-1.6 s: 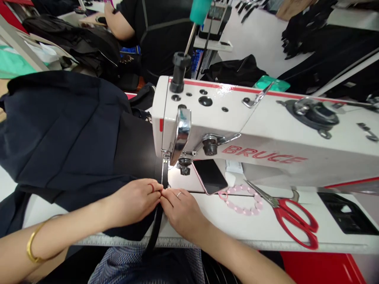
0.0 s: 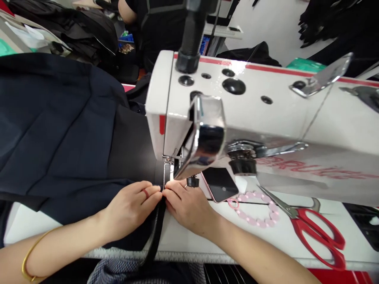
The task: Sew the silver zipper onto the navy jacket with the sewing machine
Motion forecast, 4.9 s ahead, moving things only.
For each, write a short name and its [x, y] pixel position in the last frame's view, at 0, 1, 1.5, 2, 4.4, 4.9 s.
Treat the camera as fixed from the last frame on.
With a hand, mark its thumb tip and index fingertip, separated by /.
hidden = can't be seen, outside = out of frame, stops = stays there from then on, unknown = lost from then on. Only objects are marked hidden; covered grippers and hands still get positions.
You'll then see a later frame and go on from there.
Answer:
navy jacket: [71, 142] [70, 137] [77, 132] [69, 137] [17, 201] outside
silver zipper on black tape: [162, 209] [163, 205] [157, 204] [158, 206] [173, 246] [173, 246]
left hand: [159, 200]/[165, 198] [162, 181]/[162, 181] [164, 185]/[164, 184] [164, 185]/[164, 186] outside unknown
right hand: [167, 197]/[164, 194] [167, 186]/[169, 189] [172, 185]/[170, 186] [169, 184]/[168, 178] [116, 276]/[94, 258] outside

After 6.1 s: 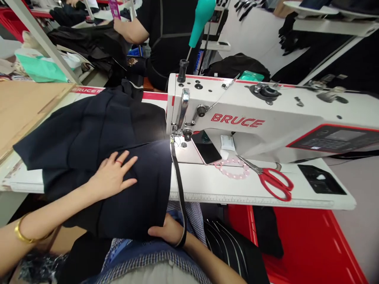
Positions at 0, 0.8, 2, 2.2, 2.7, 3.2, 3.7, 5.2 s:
navy jacket: [107, 158] [108, 172] [101, 169] [104, 181] [106, 184] [107, 184] [107, 183] [111, 157]
silver zipper on black tape: [180, 189] [169, 195] [144, 182] [154, 202] [154, 208] [155, 208] [159, 203] [171, 187]
left hand: [138, 179]/[139, 157] [168, 238]/[168, 207] [125, 209]/[128, 196] [129, 251]/[137, 233] [125, 279]/[135, 264] [128, 283]/[139, 268] outside/[140, 276] [165, 164]/[171, 151]
right hand: [149, 230]/[145, 214] [156, 259]/[149, 267] [141, 242]/[137, 237] [141, 254]/[140, 259] [137, 268]/outside [146, 266]/outside [148, 265]/[144, 256] unknown

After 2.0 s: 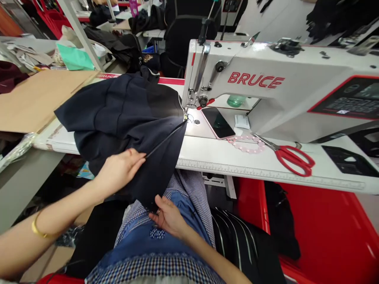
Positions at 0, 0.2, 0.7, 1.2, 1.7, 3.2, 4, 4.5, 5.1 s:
navy jacket: [124, 130] [129, 133] [131, 132] [132, 132] [132, 131] [132, 123] [137, 119] stops
silver zipper on black tape: [161, 144] [169, 158] [169, 163] [171, 163] [175, 159] [183, 158] [184, 150] [187, 147] [187, 148]
left hand: [144, 160]/[146, 155] [149, 188]/[155, 181] [146, 206]/[154, 197] [148, 210]/[158, 199] [149, 210]/[159, 206] [179, 137]/[185, 126] [176, 143]/[183, 136] [179, 132]/[185, 128] [179, 144]/[180, 129]
right hand: [156, 195]/[152, 195] [157, 199]/[156, 206] [155, 203]/[164, 221] [162, 205]/[168, 218] [166, 198]/[161, 195] unknown

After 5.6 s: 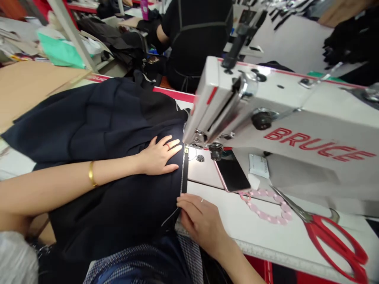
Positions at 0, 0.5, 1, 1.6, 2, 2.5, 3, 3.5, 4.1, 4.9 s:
navy jacket: [104, 150] [102, 167] [90, 163] [101, 159] [137, 160] [108, 153] [115, 146] [121, 148] [124, 149] [128, 147]
silver zipper on black tape: [184, 185] [183, 181] [186, 181] [187, 184] [189, 184] [184, 194] [191, 198] [182, 197] [183, 191] [184, 187]
left hand: [177, 166]/[182, 148] [144, 283]/[168, 256] [168, 191]/[167, 179] [173, 210]/[172, 199] [168, 202]/[166, 200] [155, 224]/[169, 216] [157, 217]/[174, 210] [159, 225]/[171, 216] [174, 219]/[178, 214] [174, 223]/[176, 219]
right hand: [185, 207]/[177, 205] [185, 199]/[178, 200] [186, 196]/[185, 201] [184, 199]/[181, 199] [186, 204]/[179, 198] [186, 229]/[174, 216] [197, 232]/[188, 222] [184, 231]/[175, 228] [180, 237]/[173, 228] [180, 218]/[177, 204]

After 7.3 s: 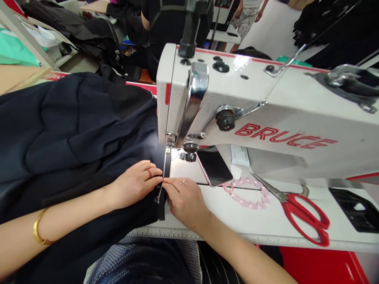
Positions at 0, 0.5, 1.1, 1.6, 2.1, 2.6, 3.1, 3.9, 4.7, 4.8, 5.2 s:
navy jacket: [80, 154] [80, 150] [98, 142] [102, 142] [103, 145] [88, 141] [87, 140] [64, 154] [67, 147] [71, 146] [63, 149]
silver zipper on black tape: [165, 180] [166, 172] [168, 171] [168, 170] [168, 169] [166, 179] [167, 173] [161, 161] [159, 166] [159, 167] [162, 168]
left hand: [158, 181]/[163, 180] [162, 176]/[165, 175] [162, 177]/[166, 176] [160, 177]/[173, 174] [161, 178]/[172, 175] [159, 171]/[163, 173] [162, 166]/[164, 165] [153, 242]/[168, 221] [150, 175]/[148, 177] [149, 173]/[148, 172] [156, 185]/[156, 182]
right hand: [169, 189]/[162, 187] [168, 178]/[168, 178] [172, 175]/[170, 172] [173, 175]/[170, 172] [171, 173]/[172, 175] [168, 174]/[166, 174] [168, 172]/[166, 174] [162, 166]/[159, 166] [162, 169]/[159, 167] [160, 171]/[160, 170] [169, 168]/[161, 167]

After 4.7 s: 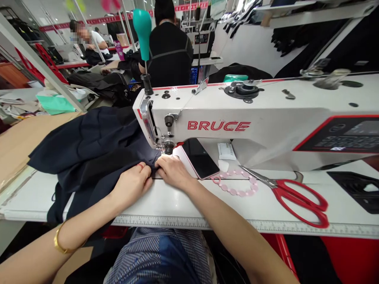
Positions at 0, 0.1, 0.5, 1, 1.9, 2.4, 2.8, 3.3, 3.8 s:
navy jacket: [95, 154] [97, 153] [93, 155] [98, 150] [105, 149] [106, 146] stops
silver zipper on black tape: [156, 166] [156, 167] [158, 167] [162, 165] stops
left hand: [148, 173]/[147, 175] [148, 170]/[147, 171] [153, 179]/[154, 178] [156, 178]/[160, 178] [154, 176]/[160, 167] [154, 172]/[160, 171] [153, 173]/[161, 172] [156, 167]/[160, 166] [156, 169]/[161, 162]
right hand: [158, 168]/[156, 167] [157, 170]/[157, 170] [164, 167]/[158, 167] [165, 168]/[164, 170] [166, 173]/[166, 176] [167, 164]/[171, 173] [163, 170]/[164, 175] [164, 165]/[166, 171] [163, 165]/[166, 168]

